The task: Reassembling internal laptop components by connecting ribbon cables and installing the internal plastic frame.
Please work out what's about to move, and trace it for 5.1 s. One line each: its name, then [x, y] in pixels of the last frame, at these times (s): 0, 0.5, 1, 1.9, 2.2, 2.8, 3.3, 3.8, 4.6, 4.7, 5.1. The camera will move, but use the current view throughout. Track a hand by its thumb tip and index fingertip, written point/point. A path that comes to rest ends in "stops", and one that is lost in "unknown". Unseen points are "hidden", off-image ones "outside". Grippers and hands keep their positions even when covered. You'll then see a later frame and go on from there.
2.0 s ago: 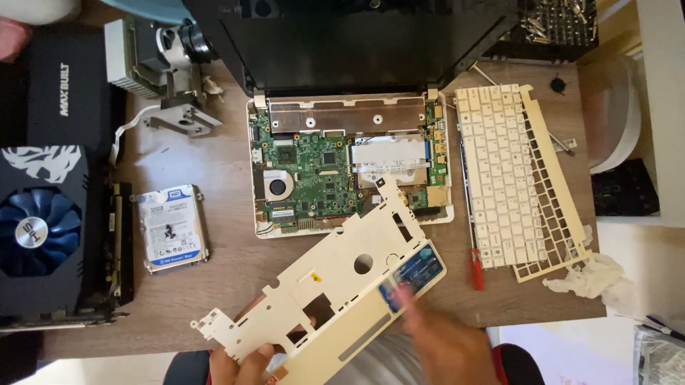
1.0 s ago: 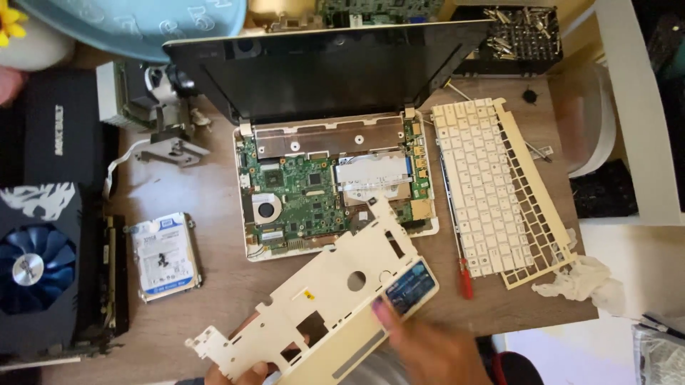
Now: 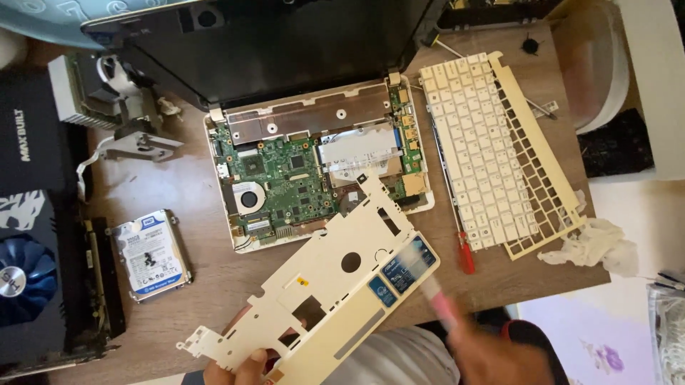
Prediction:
cream laptop palm rest frame: [314, 294] [309, 297] [319, 275] [374, 240] [380, 237] [368, 196] [348, 206] [361, 237] [303, 200] [311, 199] [309, 203]
pink and white toothbrush: [441, 303] [438, 294] [400, 318] [387, 338] [393, 333] [441, 295] [405, 323] [570, 235] [417, 260] [401, 258] [444, 233]
left hand: [257, 345]/[248, 308] [253, 356]/[240, 322] [258, 335]/[258, 289] [298, 309]/[312, 257] [299, 311]/[312, 253] [277, 278]/[288, 269] [265, 286]/[275, 237] [256, 298]/[281, 247] [334, 272]/[339, 242] [337, 269]/[341, 238] [343, 266]/[346, 237]
right hand: [419, 362]/[381, 332] [448, 338]/[436, 299] [431, 347]/[412, 309] [406, 340]/[406, 342] [391, 336]/[398, 329] [441, 301]/[436, 302] [420, 343]/[412, 317] [518, 249]/[518, 229] [462, 219]/[438, 260] [458, 222]/[436, 262] [410, 224]/[410, 229]

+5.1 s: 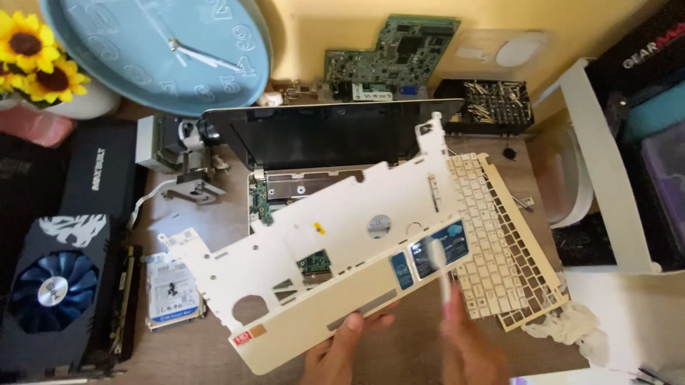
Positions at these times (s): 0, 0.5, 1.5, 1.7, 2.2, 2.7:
cream laptop palm rest frame: [334, 253] [330, 253] [307, 251] [366, 279] [337, 315] [360, 297]
pink and white toothbrush: [447, 299] [444, 303] [497, 307] [557, 315] [483, 339] [504, 338]
left hand: [359, 313]/[361, 289] [350, 315]/[351, 284] [328, 319]/[318, 279] [360, 346]/[371, 335] unknown
right hand: [419, 286]/[416, 292] [447, 338]/[447, 303] [460, 318]/[455, 295] [526, 327]/[506, 292] [538, 350]/[526, 318] [463, 344]/[448, 295]

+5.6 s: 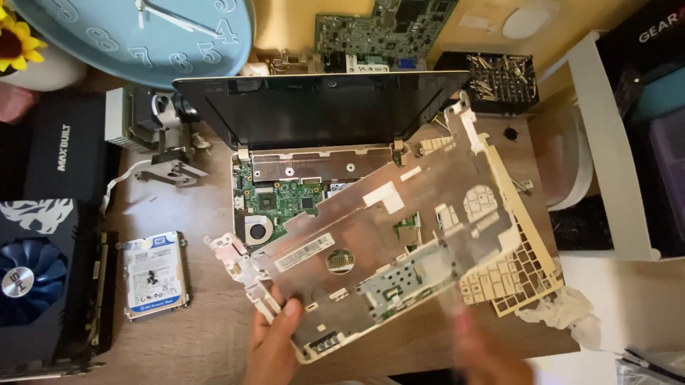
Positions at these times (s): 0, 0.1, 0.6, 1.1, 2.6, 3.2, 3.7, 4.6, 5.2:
cream laptop palm rest frame: [369, 244] [370, 249] [358, 252] [361, 242] [338, 300] [333, 306] [324, 320] [323, 319] [336, 308]
pink and white toothbrush: [458, 315] [476, 309] [404, 340] [464, 313] [483, 219] stops
long red-handled screwdriver: hidden hidden hidden hidden [471, 269] [440, 200] [430, 195] [499, 217] [527, 318]
left hand: [296, 303]/[287, 278] [292, 304]/[282, 282] [281, 304]/[271, 285] [282, 301]/[277, 273] [263, 305]/[248, 272] [252, 257]/[226, 219] [246, 263]/[236, 221] [289, 323]/[283, 282] [334, 371]/[338, 345]
right hand: [449, 349]/[455, 342] [441, 323]/[442, 291] [419, 325]/[430, 372] [439, 305]/[435, 316] [493, 320]/[484, 302] [435, 256]/[433, 229] [430, 245]/[430, 225] [496, 292]/[491, 265] outside/[564, 338]

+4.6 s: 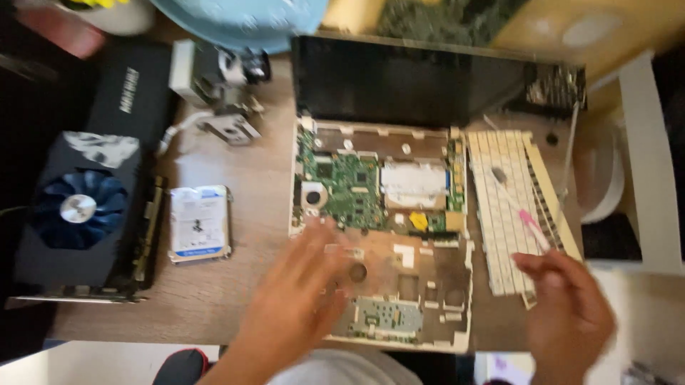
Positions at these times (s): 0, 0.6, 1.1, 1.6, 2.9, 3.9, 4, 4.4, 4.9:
cream laptop palm rest frame: [383, 287] [380, 284] [381, 262] stops
long red-handled screwdriver: [560, 209] [575, 309] [559, 349] [549, 374] [505, 356] [504, 337] [498, 331] [504, 334] [496, 330]
left hand: [345, 288]/[347, 246] [376, 344]/[383, 318] [381, 312]/[381, 297] [383, 338]/[382, 325] [382, 337]/[379, 324] [382, 338]/[378, 325] [382, 338]/[378, 325] [382, 338]/[379, 324] [404, 313]/[410, 303]
right hand: [548, 281]/[546, 254] outside/[608, 331] outside/[597, 345] outside/[577, 380] outside/[536, 354] [544, 357]/[516, 318] [549, 371]/[538, 334] [536, 360]/[549, 345] [504, 353]/[560, 351]

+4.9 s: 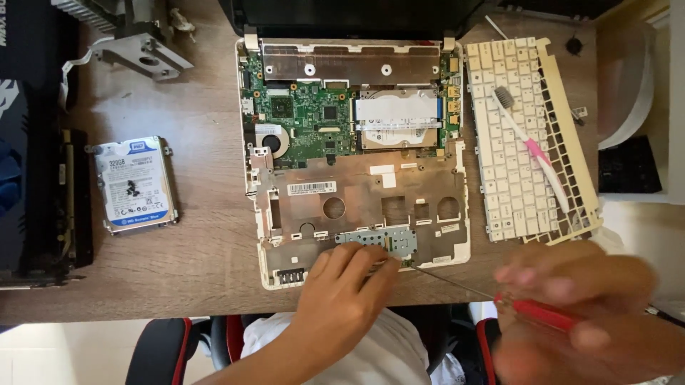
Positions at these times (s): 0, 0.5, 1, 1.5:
long red-handled screwdriver: [496, 298] [489, 289] [488, 286] [511, 291]
left hand: [388, 271]/[394, 260] [397, 262]/[402, 256] [392, 259]/[408, 260] [401, 256]/[408, 263]
right hand: [504, 322]/[584, 331] [537, 314]/[569, 301] [545, 314]/[557, 283] [605, 334]/[625, 304]

